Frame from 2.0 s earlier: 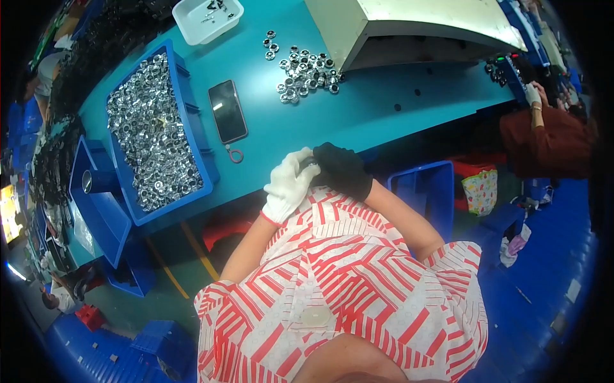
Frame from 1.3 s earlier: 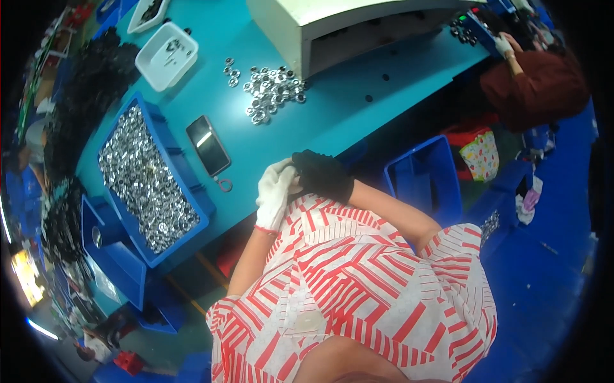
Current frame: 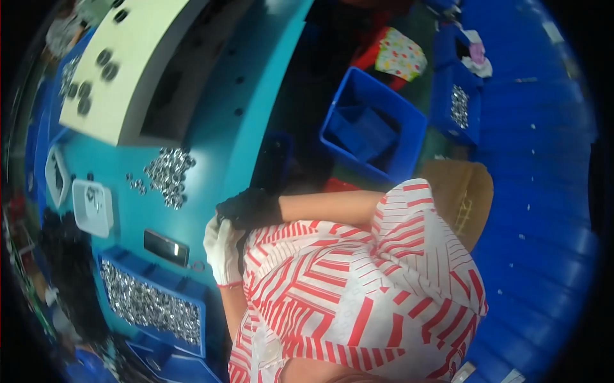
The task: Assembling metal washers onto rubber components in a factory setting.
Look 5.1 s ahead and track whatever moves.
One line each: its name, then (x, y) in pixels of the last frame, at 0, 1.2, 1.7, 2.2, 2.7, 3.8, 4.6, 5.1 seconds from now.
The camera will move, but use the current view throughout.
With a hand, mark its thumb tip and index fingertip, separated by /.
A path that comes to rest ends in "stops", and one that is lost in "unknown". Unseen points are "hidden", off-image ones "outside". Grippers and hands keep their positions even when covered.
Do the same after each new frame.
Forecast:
black rubber tire with metal hub: hidden (227, 214) (224, 217) (227, 219) (234, 204) hidden hidden hidden
left hand: (229, 219)/(227, 209) (232, 215)/(223, 202) (228, 221)/(216, 205) (222, 222)/(219, 208) (211, 225)/(215, 215) (225, 229)/(212, 221) (250, 217)/(225, 207) (250, 217)/(226, 205)
right hand: (234, 226)/(227, 215) (234, 221)/(225, 206) (234, 226)/(219, 210) (236, 227)/(219, 211) (233, 189)/(230, 208) (214, 131)/(213, 119) (139, 84)/(138, 73) (138, 89)/(135, 79)

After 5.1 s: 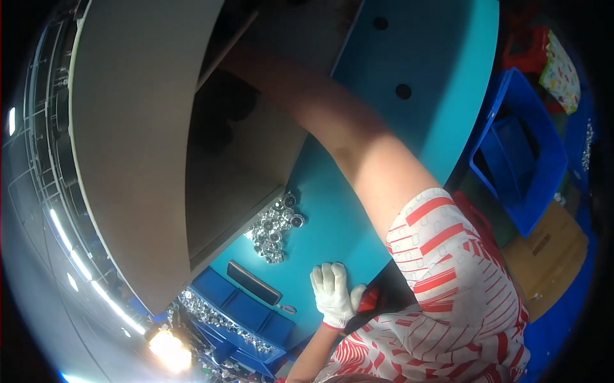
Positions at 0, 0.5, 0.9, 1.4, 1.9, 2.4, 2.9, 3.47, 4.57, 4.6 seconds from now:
bunch of black rubber tires: (225, 107) (225, 107) (261, 142) (267, 148) (270, 164) (280, 173) (249, 182) stops
black rubber tire: hidden hidden hidden hidden hidden hidden hidden hidden (294, 145) (299, 158)
left hand: (365, 281)/(339, 262) (363, 280)/(342, 261) (361, 276)/(340, 256) (362, 281)/(338, 259) (370, 243)/(344, 220) (352, 207)/(321, 187) (353, 256)/(329, 239) (320, 287)/(312, 280) (313, 285)/(312, 277) (309, 284)/(309, 275)
right hand: (195, 83)/(189, 67) (217, 101)/(211, 85) (234, 126)/(229, 110) (255, 158)/(252, 143) (285, 170)/(268, 154) (298, 167)/(289, 149) (353, 172)/(344, 159) (311, 197)/(304, 182) (295, 138)/(290, 135) (295, 156)/(290, 152)

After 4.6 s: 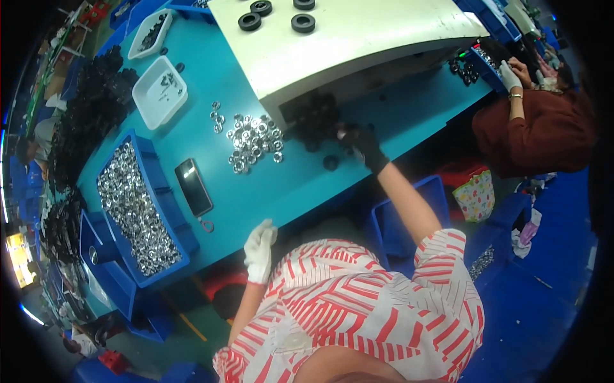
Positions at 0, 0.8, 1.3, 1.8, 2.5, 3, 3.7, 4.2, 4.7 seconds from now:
black rubber tire: (343, 134) (264, 218) (258, 218) (242, 218) (246, 215) (248, 216) hidden hidden (263, 211)
shiny metal washer hub: (278, 158) (278, 158) (278, 158) (281, 146) (266, 179) (245, 219) hidden hidden (262, 215)
left hand: (270, 229)/(269, 221) (255, 222)/(261, 206) (247, 222)/(254, 206) (236, 223)/(241, 210) (241, 221)/(244, 208) (252, 221)/(249, 205) (251, 241)/(245, 229) (268, 226)/(266, 216) (264, 216)/(268, 206)
right hand: (344, 130)/(340, 124) (275, 227)/(268, 206) (268, 227)/(261, 205) (282, 152)/(284, 137) (274, 184)/(270, 170) (262, 224)/(255, 212) (253, 243)/(251, 236) (266, 234)/(268, 223) (273, 223)/(268, 202)

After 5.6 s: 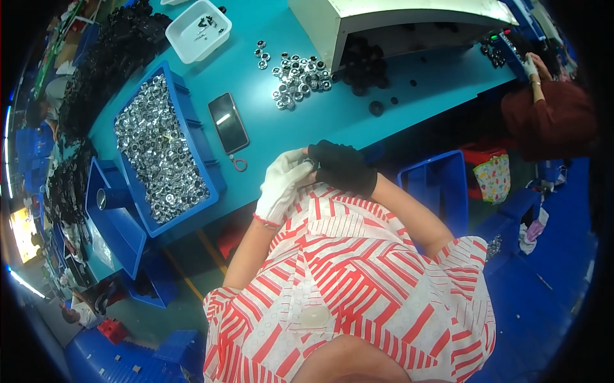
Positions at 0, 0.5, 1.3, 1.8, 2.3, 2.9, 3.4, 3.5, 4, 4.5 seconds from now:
black rubber tire: (309, 163) (308, 162) (312, 164) (313, 163) (314, 164) (352, 175) hidden hidden hidden hidden
shiny metal washer hub: (311, 163) hidden hidden (314, 163) (314, 164) (352, 175) hidden hidden hidden hidden
black rubber tire: (376, 108) (376, 108) (376, 108) (376, 108) (376, 108) (376, 108) (376, 108) (376, 108) (316, 146) (303, 157)
left hand: (310, 164)/(312, 152) (314, 165)/(308, 150) (321, 169)/(314, 146) (319, 166)/(309, 144) (314, 170)/(307, 147) (288, 160)/(286, 154) unknown
right hand: (315, 174)/(309, 153) (314, 174)/(313, 155) (315, 179)/(314, 158) (316, 176)/(317, 155) (318, 176)/(317, 153) (347, 183)/(349, 166) (367, 146)/(368, 134) (377, 119)/(378, 111) (330, 139)/(320, 145) (311, 154)/(300, 152)

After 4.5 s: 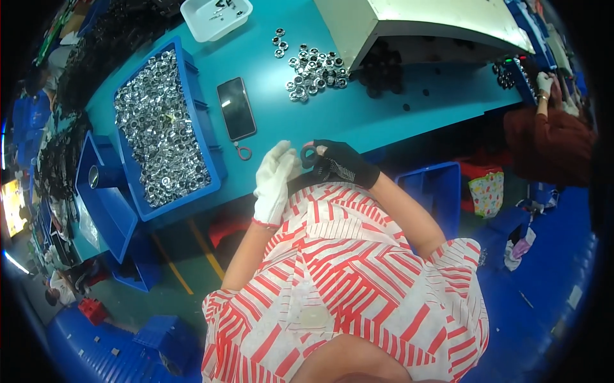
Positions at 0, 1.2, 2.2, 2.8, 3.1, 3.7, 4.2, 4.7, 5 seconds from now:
black rubber tire: (309, 153) (291, 166) (308, 158) (313, 163) (316, 163) (315, 161) (310, 153) (311, 158) (315, 158)
shiny metal washer hub: hidden (331, 117) (313, 158) (315, 163) (319, 165) hidden hidden hidden (318, 160)
left hand: (291, 156)/(291, 147) (289, 167)/(291, 157) (304, 161)/(309, 150) (319, 169)/(306, 148) (322, 171)/(315, 152) (324, 163)/(316, 153) (316, 154)/(321, 145) (319, 160)/(313, 149) (318, 160)/(315, 148)
right hand: (317, 151)/(305, 148) (335, 121)/(334, 110) (322, 164)/(321, 150) (319, 169)/(319, 152) (320, 172)/(323, 154) (321, 173)/(325, 158) (323, 165)/(321, 143) (322, 169)/(317, 150) (323, 169)/(318, 151)

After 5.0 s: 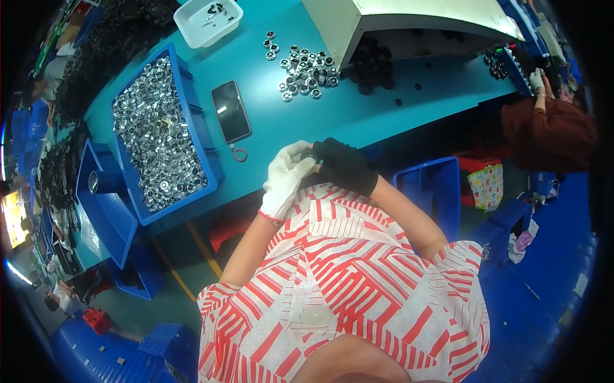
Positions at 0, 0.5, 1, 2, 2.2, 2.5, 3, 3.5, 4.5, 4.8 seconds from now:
black rubber tire: (310, 156) (308, 157) (307, 161) (314, 161) (312, 160) (316, 149) (328, 154) (318, 158) (353, 175) hidden
shiny metal washer hub: (314, 159) (308, 157) (310, 158) (314, 161) (312, 160) (316, 150) (328, 154) (318, 159) (352, 175) hidden
left hand: (313, 158)/(309, 146) (310, 159)/(311, 147) (311, 165)/(305, 142) (316, 167)/(310, 147) (315, 166)/(313, 147) (299, 154)/(299, 144) (297, 156)/(294, 147) (319, 163)/(313, 148) (299, 170)/(294, 161) (299, 166)/(294, 158)
right hand: (319, 168)/(313, 149) (316, 171)/(312, 148) (317, 176)/(312, 154) (320, 171)/(319, 152) (318, 172)/(317, 151) (320, 155)/(316, 145) (336, 144)/(323, 151) (328, 157)/(319, 154) (355, 173)/(352, 174) (357, 163)/(355, 164)

